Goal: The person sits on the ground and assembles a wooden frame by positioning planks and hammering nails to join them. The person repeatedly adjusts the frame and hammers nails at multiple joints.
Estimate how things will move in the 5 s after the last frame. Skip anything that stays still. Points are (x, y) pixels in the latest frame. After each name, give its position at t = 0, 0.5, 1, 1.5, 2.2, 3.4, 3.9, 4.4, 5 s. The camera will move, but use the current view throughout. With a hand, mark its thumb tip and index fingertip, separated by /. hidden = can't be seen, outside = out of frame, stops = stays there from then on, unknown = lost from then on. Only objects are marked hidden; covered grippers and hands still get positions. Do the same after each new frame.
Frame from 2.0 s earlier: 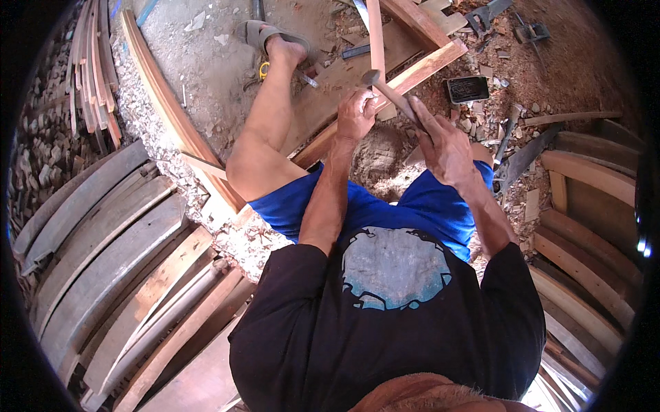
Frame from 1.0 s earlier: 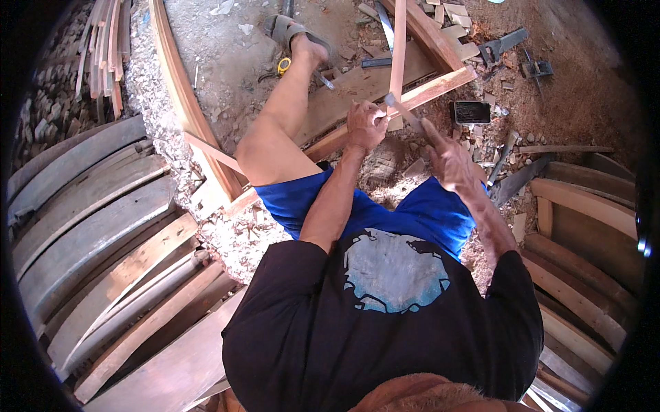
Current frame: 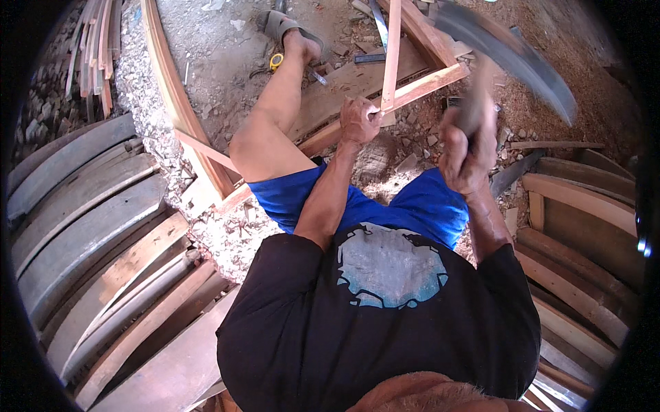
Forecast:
hammer with wooden handle: (478, 88) (424, 115) (419, 108) (460, 89) (425, 98) (486, 94) (474, 169) hidden hidden
left hand: (381, 115)/(375, 113) (386, 116)/(380, 111) (383, 108)/(376, 104) (381, 114)/(376, 111) (381, 124)/(376, 121) (386, 100)/(373, 91) (392, 109)/(376, 96) (387, 111)/(373, 99) (351, 137)/(342, 111)
right hand: (444, 129)/(458, 95) (431, 143)/(440, 114) (429, 140)/(431, 108) (438, 130)/(457, 99) (429, 136)/(439, 105) (457, 116)/(464, 118) (466, 139)/(481, 134) (433, 70)/(443, 50) (431, 65)/(441, 49)

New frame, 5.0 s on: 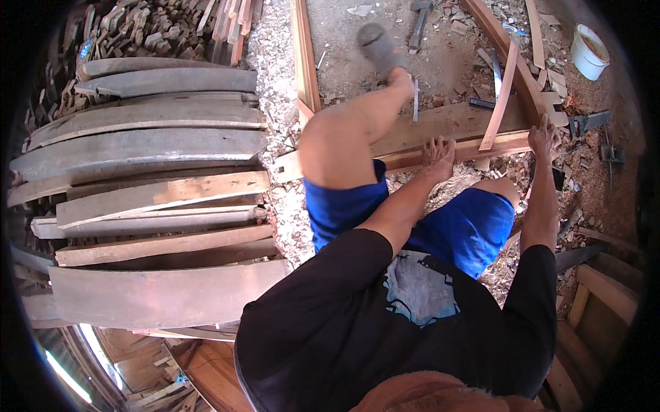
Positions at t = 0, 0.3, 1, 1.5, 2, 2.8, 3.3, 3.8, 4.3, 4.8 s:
hammer with wooden handle: hidden hidden hidden hidden (518, 204) (518, 204) (518, 204) (540, 226) (492, 108) (277, 111)
small metal nail: hidden hidden hidden hidden hidden (553, 178) (484, 172) (396, 79) (304, 105) (311, 103)
left hand: (450, 166)/(449, 140) (456, 163)/(454, 137) (325, 135)/(331, 141) (315, 132)/(328, 136) (323, 121)/(334, 127) (338, 114)/(332, 112) (480, 173)/(482, 166) (387, 79)/(387, 77) (303, 105)/(304, 105) (309, 105)/(310, 104)
right hand: (535, 127)/(546, 114) (539, 127)/(550, 114) (537, 133)/(549, 118) (553, 135)/(563, 129) (553, 185)/(556, 183) (556, 180)/(555, 176) (488, 175)/(489, 173) (528, 244)/(534, 246) (505, 90)/(504, 98) (332, 131)/(342, 131)

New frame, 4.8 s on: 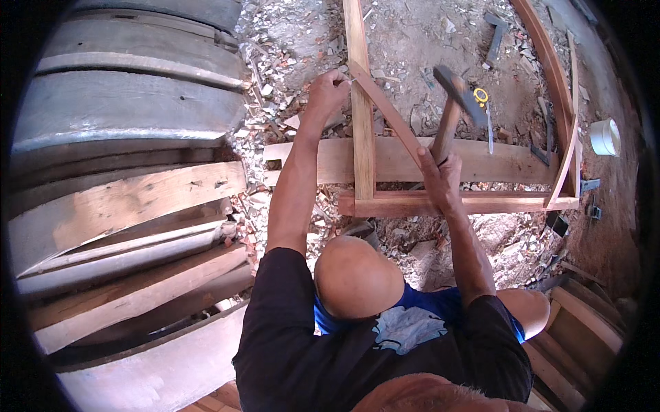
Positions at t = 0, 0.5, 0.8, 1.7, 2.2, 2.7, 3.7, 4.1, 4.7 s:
hammer with wooden handle: (449, 118) (428, 94) (416, 90) (394, 77) (367, 62) (375, 71) (405, 95) (401, 86) (412, 78)
small metal nail: (350, 80) (350, 70) (351, 71) (354, 73) (355, 73) (354, 73) (363, 76) (367, 78) (408, 121)
left hand: (348, 82)/(344, 81) (352, 72)/(345, 73) (353, 75)/(346, 75) (352, 75)/(346, 75) (355, 75)/(348, 75) (354, 73)/(348, 74) (358, 69)/(354, 68) (366, 76)/(360, 71) (408, 123)/(391, 105)
right hand: (419, 149)/(427, 152) (429, 148)/(432, 150) (424, 147)/(428, 137) (419, 138)/(429, 106) (404, 120)/(404, 87) (413, 117)/(410, 90) (420, 159)/(428, 128) (420, 151)/(427, 118) (409, 117)/(410, 118)

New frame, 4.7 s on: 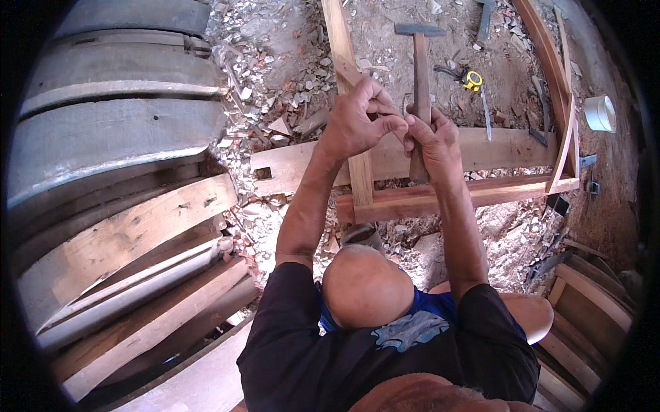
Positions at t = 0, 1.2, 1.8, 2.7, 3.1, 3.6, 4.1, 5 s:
hammer with wooden handle: (422, 88) (397, 94) (386, 92) (424, 92) (399, 76) (366, 72) (335, 51) (362, 14)
small metal nail: (404, 119) (361, 82) (359, 81) (339, 60) (341, 62) (340, 62) (336, 65) (336, 65)
left hand: (405, 122)/(384, 103) (361, 79)/(356, 77) (361, 79)/(354, 77) (339, 57)/(335, 57) (340, 62)/(336, 59) (344, 64)/(340, 59) (336, 76)/(334, 62) (336, 74)/(334, 62)
right hand: (405, 115)/(406, 115) (420, 138)/(419, 101) (415, 136)/(412, 100) (428, 140)/(438, 104) (411, 123)/(415, 84) (403, 104)/(393, 72) (405, 97)/(402, 56) (402, 90)/(404, 43)

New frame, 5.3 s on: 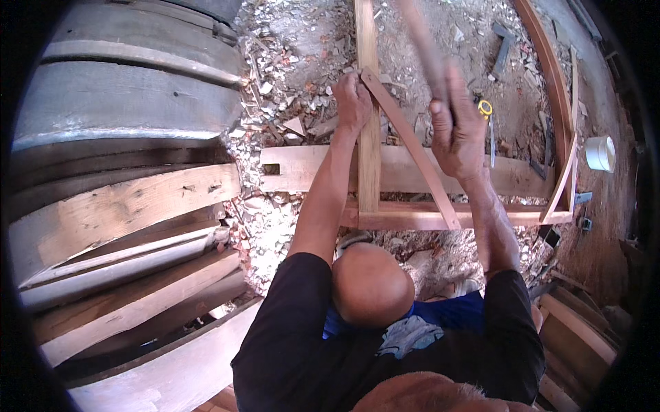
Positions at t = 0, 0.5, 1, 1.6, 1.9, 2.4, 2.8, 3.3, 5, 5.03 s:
hammer with wooden handle: (425, 46) (451, 84) (411, 89) (439, 103) (526, 168) (512, 259) (509, 271) stops
thin wooden brace strip: (411, 141) (411, 141) (411, 141) (411, 141) (411, 141) (415, 146) (407, 150) (416, 134) (387, 164) (389, 166)
left hand: (364, 87)/(364, 76) (368, 81)/(367, 70) (363, 83)/(362, 73) (367, 78)/(363, 71) (417, 141)/(435, 129) (423, 171)/(428, 168) (420, 175)/(425, 167) (416, 164)/(431, 154) (404, 126)/(400, 129) (405, 125)/(402, 128)
right hand: (434, 111)/(443, 74) (432, 124)/(436, 92) (427, 122)/(430, 90) (445, 123)/(449, 101) (510, 189)/(510, 180) (509, 248)/(504, 247) (486, 220)/(504, 216) (422, 183)/(427, 178) (530, 161)/(530, 159) (536, 166)/(536, 163)

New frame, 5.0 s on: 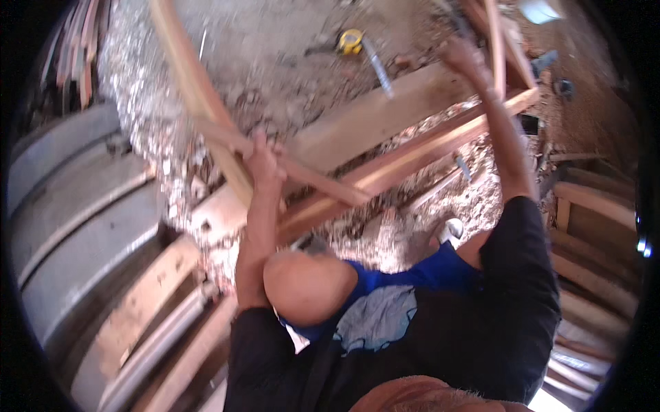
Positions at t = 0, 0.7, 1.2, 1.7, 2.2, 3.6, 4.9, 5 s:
thin wooden brace strip: (284, 164) (270, 156) (268, 162) (259, 153) (262, 163) (285, 162) (278, 163) (279, 164)
left hand: (264, 125)/(265, 128) (310, 162)/(307, 172) (295, 166)/(299, 167) (289, 156)/(284, 152) (292, 168)/(292, 168) (341, 170)/(329, 157) (343, 172)/(341, 161) (343, 172)/(341, 161)
right hand: (444, 52)/(444, 49) (427, 86)/(424, 82) (437, 93)/(441, 79) (525, 120)/(527, 116) (514, 114)/(512, 109) (535, 103)/(530, 104) (514, 117)/(513, 113) (517, 117)/(515, 111)

